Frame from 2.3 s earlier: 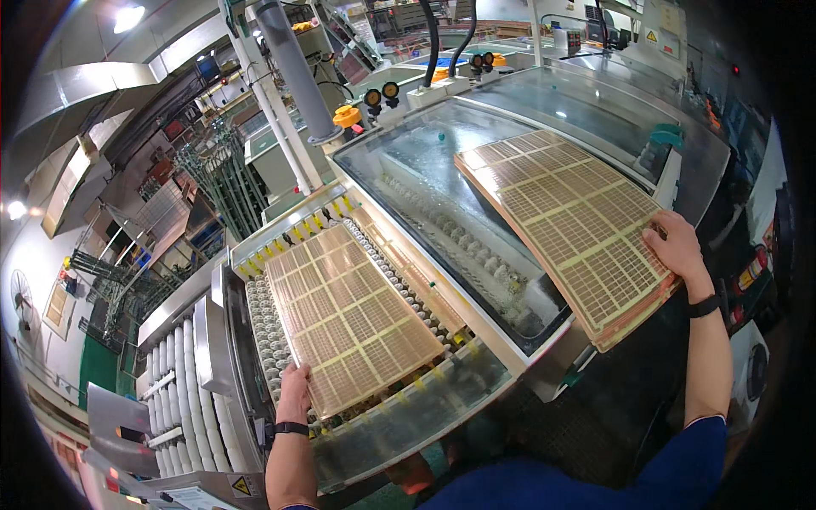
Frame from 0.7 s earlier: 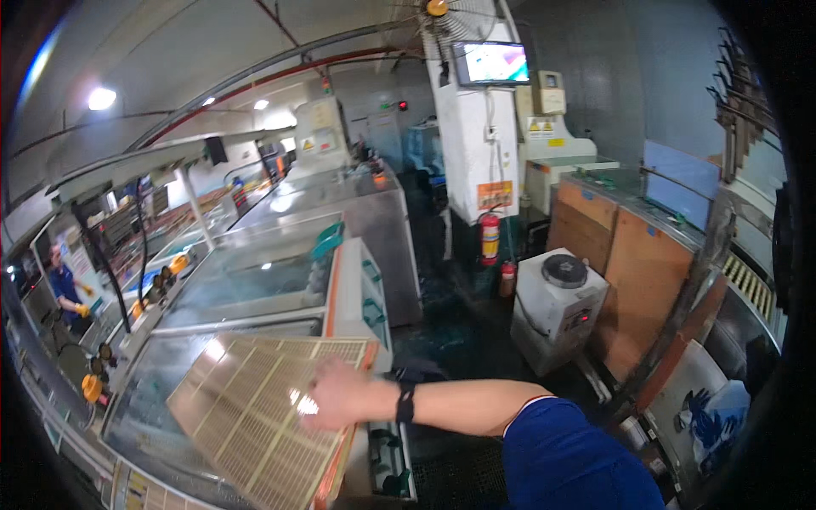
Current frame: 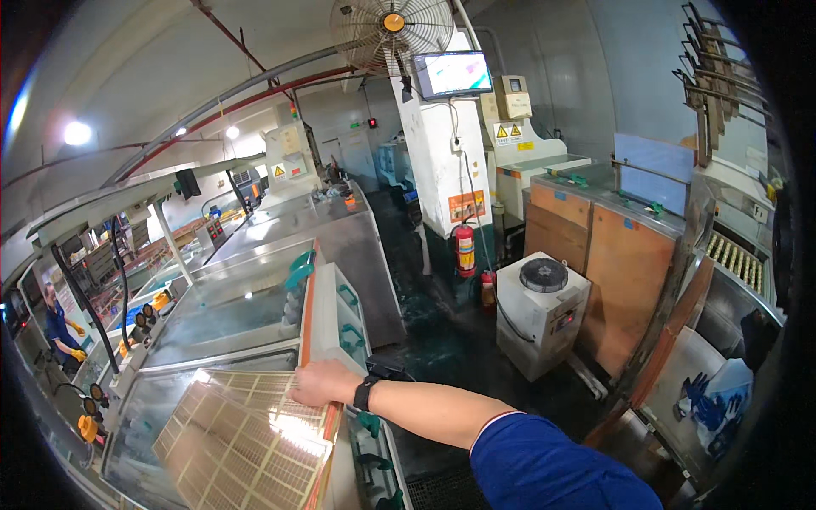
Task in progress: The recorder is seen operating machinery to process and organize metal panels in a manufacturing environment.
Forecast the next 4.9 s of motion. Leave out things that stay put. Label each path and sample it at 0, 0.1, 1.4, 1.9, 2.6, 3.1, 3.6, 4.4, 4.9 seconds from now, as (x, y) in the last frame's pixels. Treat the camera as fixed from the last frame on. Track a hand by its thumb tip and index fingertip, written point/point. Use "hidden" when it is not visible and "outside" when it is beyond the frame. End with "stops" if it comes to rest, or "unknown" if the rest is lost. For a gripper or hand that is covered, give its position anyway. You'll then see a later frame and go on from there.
copper circuit panel: (236, 449) (237, 448) outside hidden hidden hidden hidden hidden hidden
copper circuit panel: (261, 385) (261, 385) (261, 385) (261, 385) (261, 385) (261, 385) (239, 452) (239, 443) (239, 443)
right hand: (295, 394)/(312, 387) (294, 392)/(311, 385) (306, 382)/(314, 362) (305, 377)/(313, 358) (307, 375)/(313, 360) (305, 380)/(317, 369) (286, 413)/(294, 387) (291, 394)/(309, 377) (292, 393)/(310, 377)

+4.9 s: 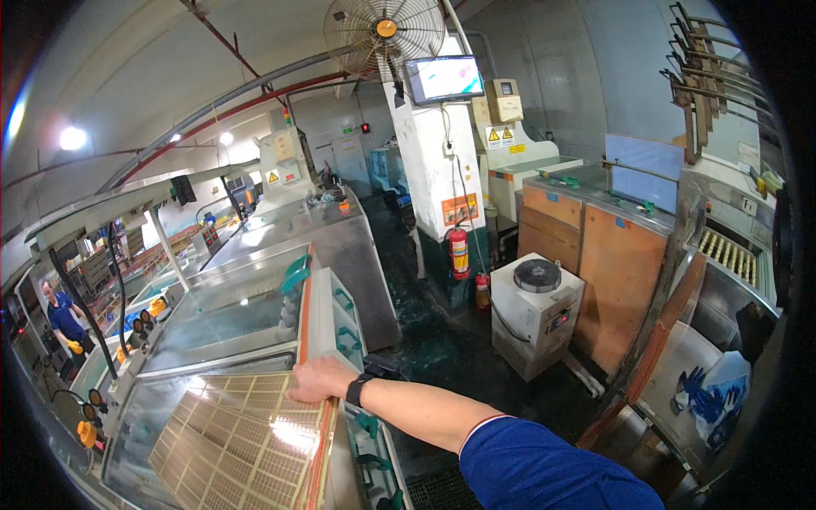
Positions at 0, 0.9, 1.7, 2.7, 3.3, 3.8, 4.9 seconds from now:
copper circuit panel: (238, 446) (237, 443) (238, 443) (237, 445) (231, 482) outside hidden
right hand: (291, 393)/(309, 378) (291, 393)/(309, 378) (291, 394)/(310, 379) (292, 394)/(310, 379) (296, 389)/(309, 370) (303, 381)/(308, 359) (304, 378)/(314, 359)

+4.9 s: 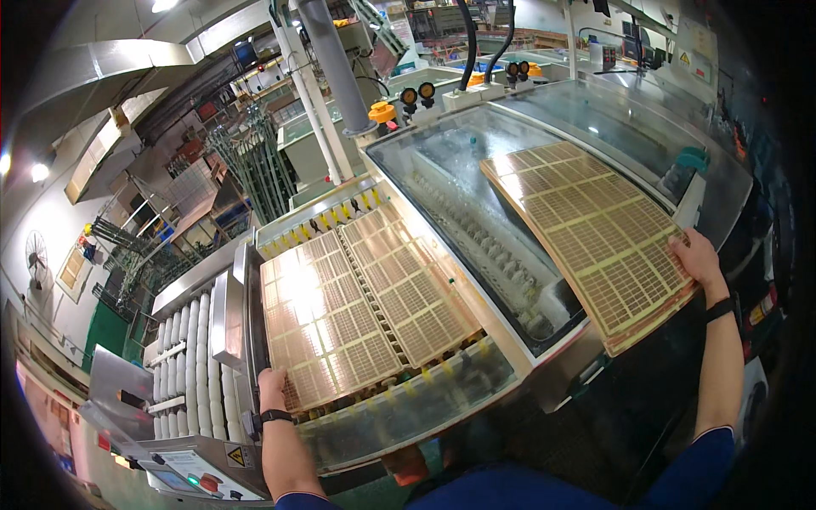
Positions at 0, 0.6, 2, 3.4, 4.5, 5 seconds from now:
copper circuit panel: (325, 319) (359, 309) stops
copper circuit panel: (589, 232) (589, 232) (579, 253) (567, 255) (543, 227) (549, 224)
left hand: (286, 368)/(285, 372) (351, 352)/(331, 341) (462, 307)/(460, 297) (531, 317)/(542, 302) (512, 316)/(497, 302) (522, 333)/(500, 302)
right hand: (675, 240)/(685, 236) (674, 239)/(687, 226) (648, 268)/(664, 267) (668, 222)/(679, 235) (660, 223)/(666, 230) (661, 224)/(667, 232)

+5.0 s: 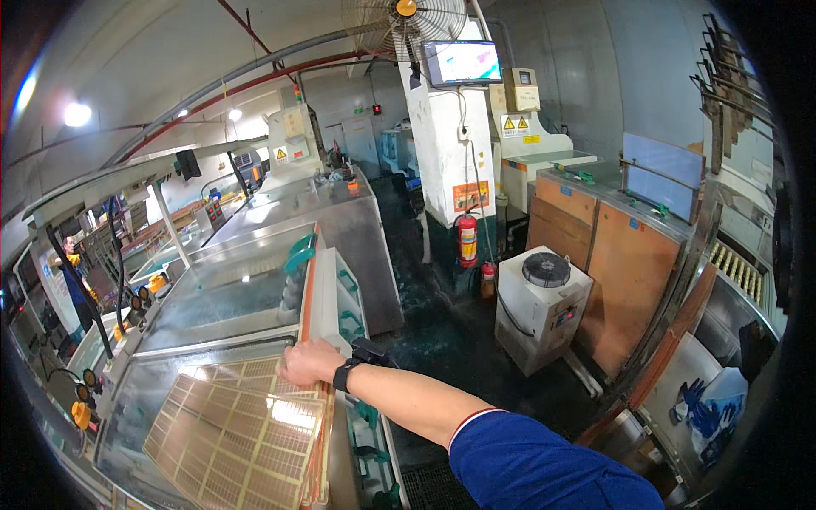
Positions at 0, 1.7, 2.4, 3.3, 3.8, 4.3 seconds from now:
copper circuit panel: (229, 440) (229, 440) (228, 440) (232, 491) hidden hidden
copper circuit panel: (255, 374) (255, 374) (255, 374) (255, 374) (248, 429) (250, 427)
right hand: (283, 369)/(299, 361) (283, 370)/(300, 363) (283, 370)/(300, 363) (290, 360)/(304, 345) stops

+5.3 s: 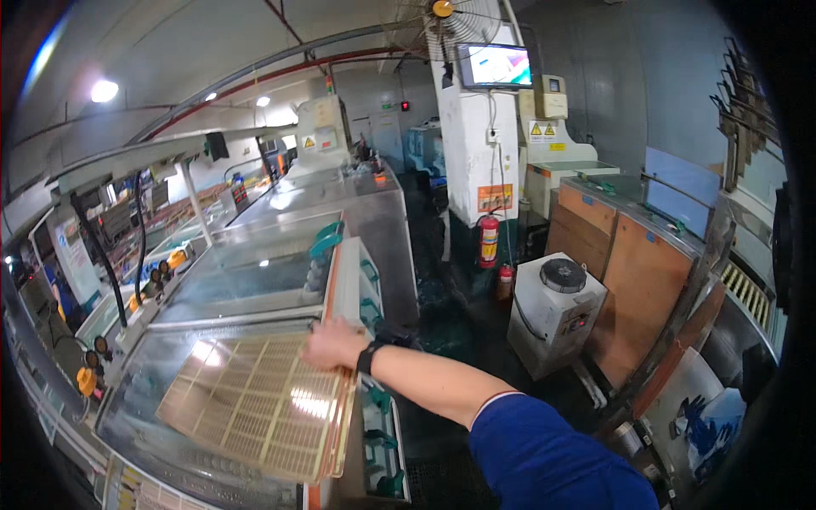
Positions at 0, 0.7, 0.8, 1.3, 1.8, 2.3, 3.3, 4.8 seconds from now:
copper circuit panel: (261, 402) (242, 420) stops

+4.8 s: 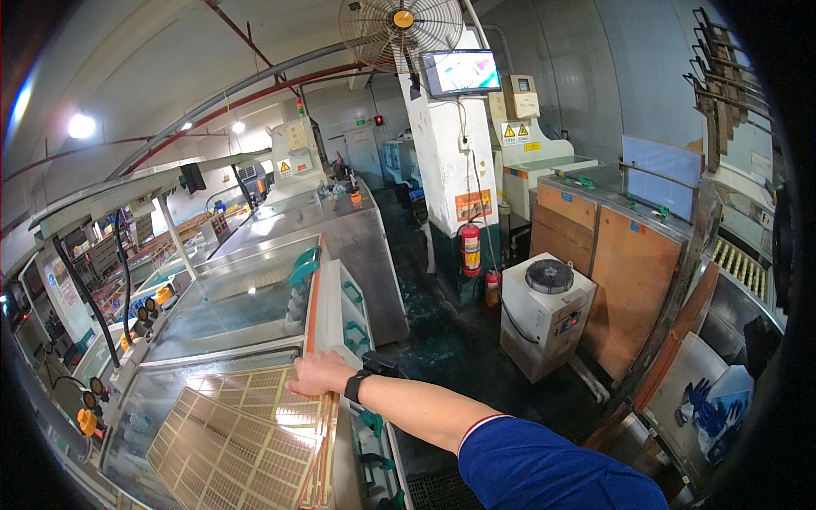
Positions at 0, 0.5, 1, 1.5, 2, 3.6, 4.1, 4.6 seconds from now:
copper circuit panel: (231, 458) (231, 455) (238, 493) hidden hidden hidden hidden hidden
copper circuit panel: (261, 390) (261, 390) (261, 390) (246, 440) (248, 443) (246, 432) hidden hidden
right hand: (291, 384)/(309, 373) (292, 382)/(310, 370) (308, 367)/(322, 353) (299, 370)/(310, 347) (298, 373)/(312, 357) (283, 379)/(295, 375) (451, 480)/(447, 469) (695, 426)/(706, 432)

